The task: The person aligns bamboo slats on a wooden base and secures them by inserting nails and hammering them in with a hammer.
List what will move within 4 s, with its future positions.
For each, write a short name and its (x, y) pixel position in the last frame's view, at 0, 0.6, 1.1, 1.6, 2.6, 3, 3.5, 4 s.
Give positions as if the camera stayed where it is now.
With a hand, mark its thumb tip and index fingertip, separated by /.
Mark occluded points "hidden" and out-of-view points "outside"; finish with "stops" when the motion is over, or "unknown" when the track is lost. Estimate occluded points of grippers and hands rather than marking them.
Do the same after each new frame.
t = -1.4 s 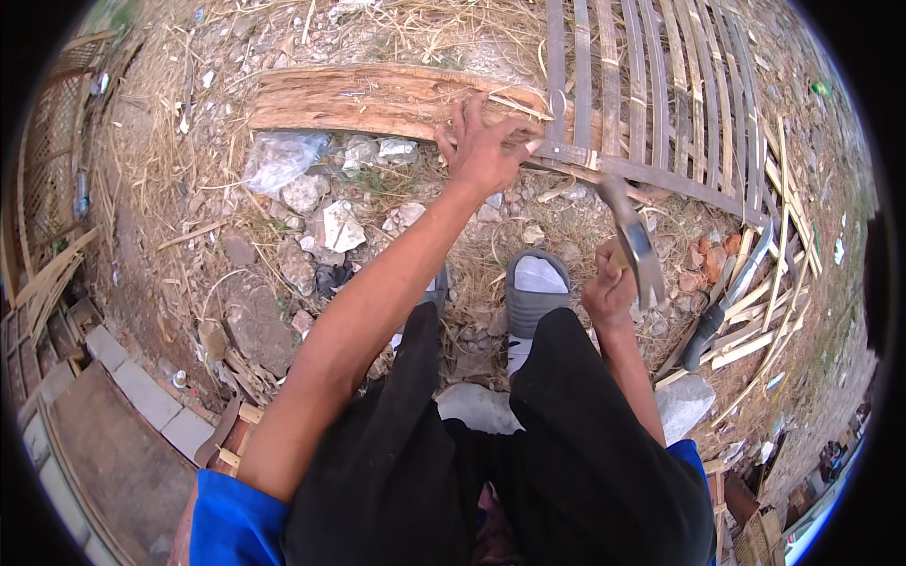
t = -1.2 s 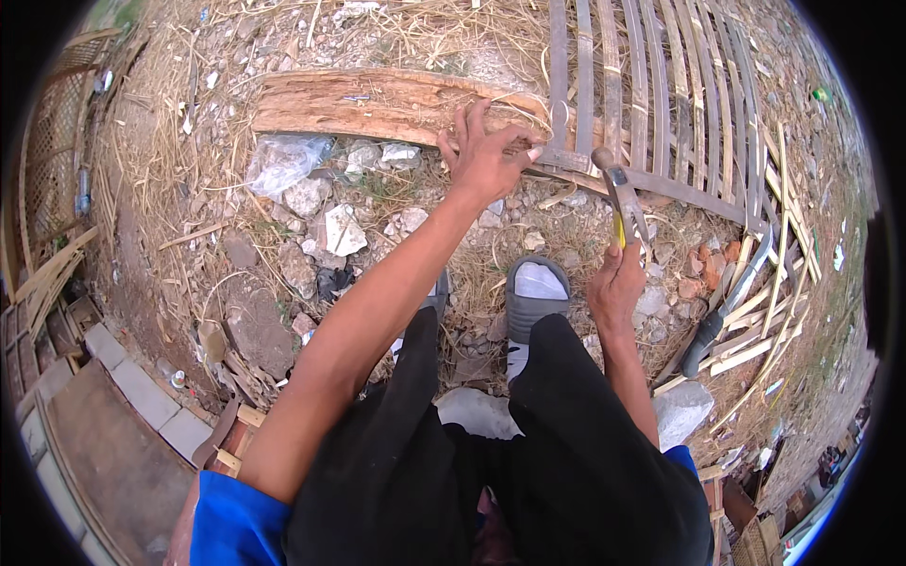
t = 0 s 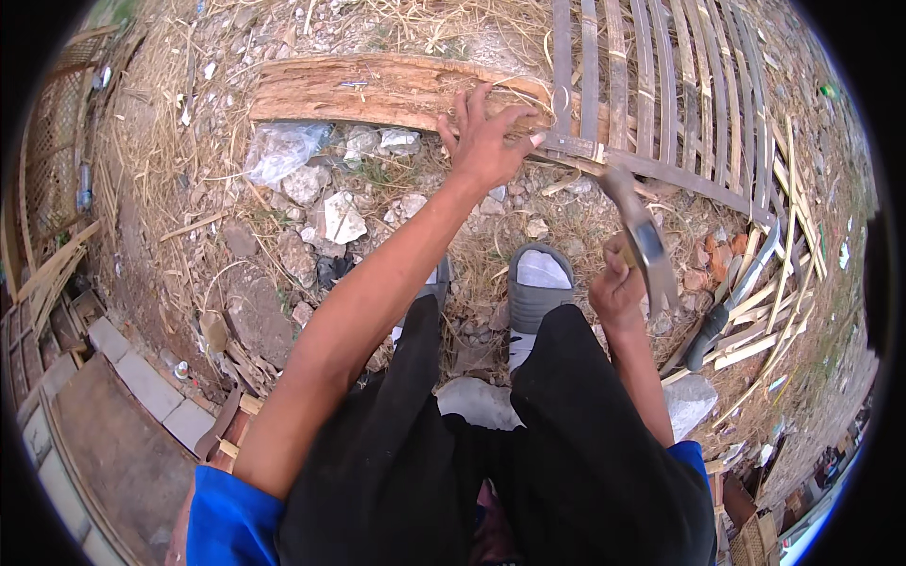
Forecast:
claw hammer with yellow handle: (633, 248) (637, 217) (588, 194) (603, 194) (605, 159) (625, 162) (591, 180) (604, 154)
right hand: (599, 227)/(606, 226) (605, 224)/(609, 220) (595, 215)/(601, 211) (595, 218)/(603, 223) (601, 199)/(611, 206) (611, 199)/(621, 208) (590, 207)/(605, 214) (599, 183)/(620, 164)

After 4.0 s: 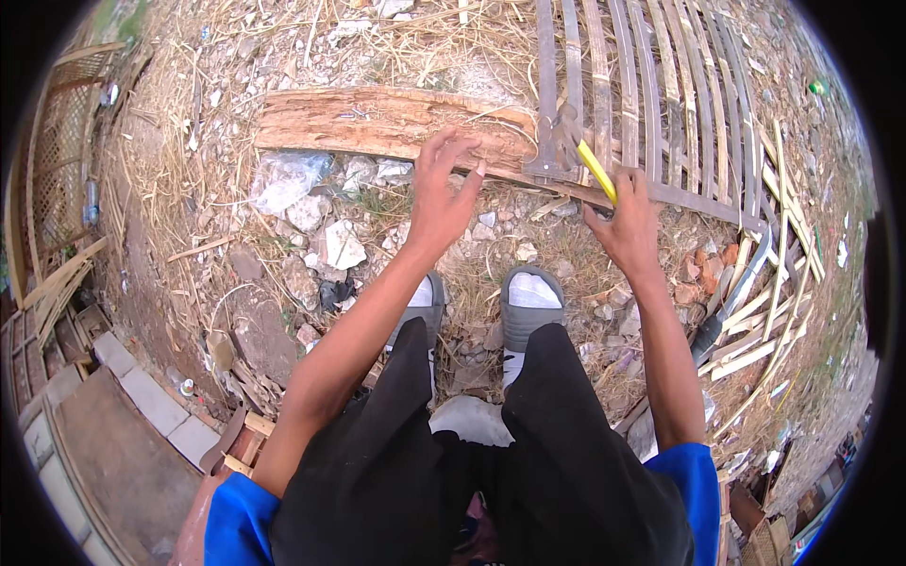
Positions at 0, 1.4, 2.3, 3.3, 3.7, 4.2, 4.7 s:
claw hammer with yellow handle: (599, 174) (600, 165) outside hidden (714, 68) (590, 182) (523, 171)
bamboo slat panel: (653, 105) (672, 87) outside hidden (773, 36) (706, 89) (693, 95)
left hand: (481, 169)/(475, 144) (442, 237)/(448, 225) (445, 238)/(452, 226) (445, 246)/(452, 234) (427, 250)/(434, 239) (365, 286)/(367, 274) (363, 295)/(362, 282)
right hand: (595, 204)/(614, 184) (616, 188)/(615, 153) unknown

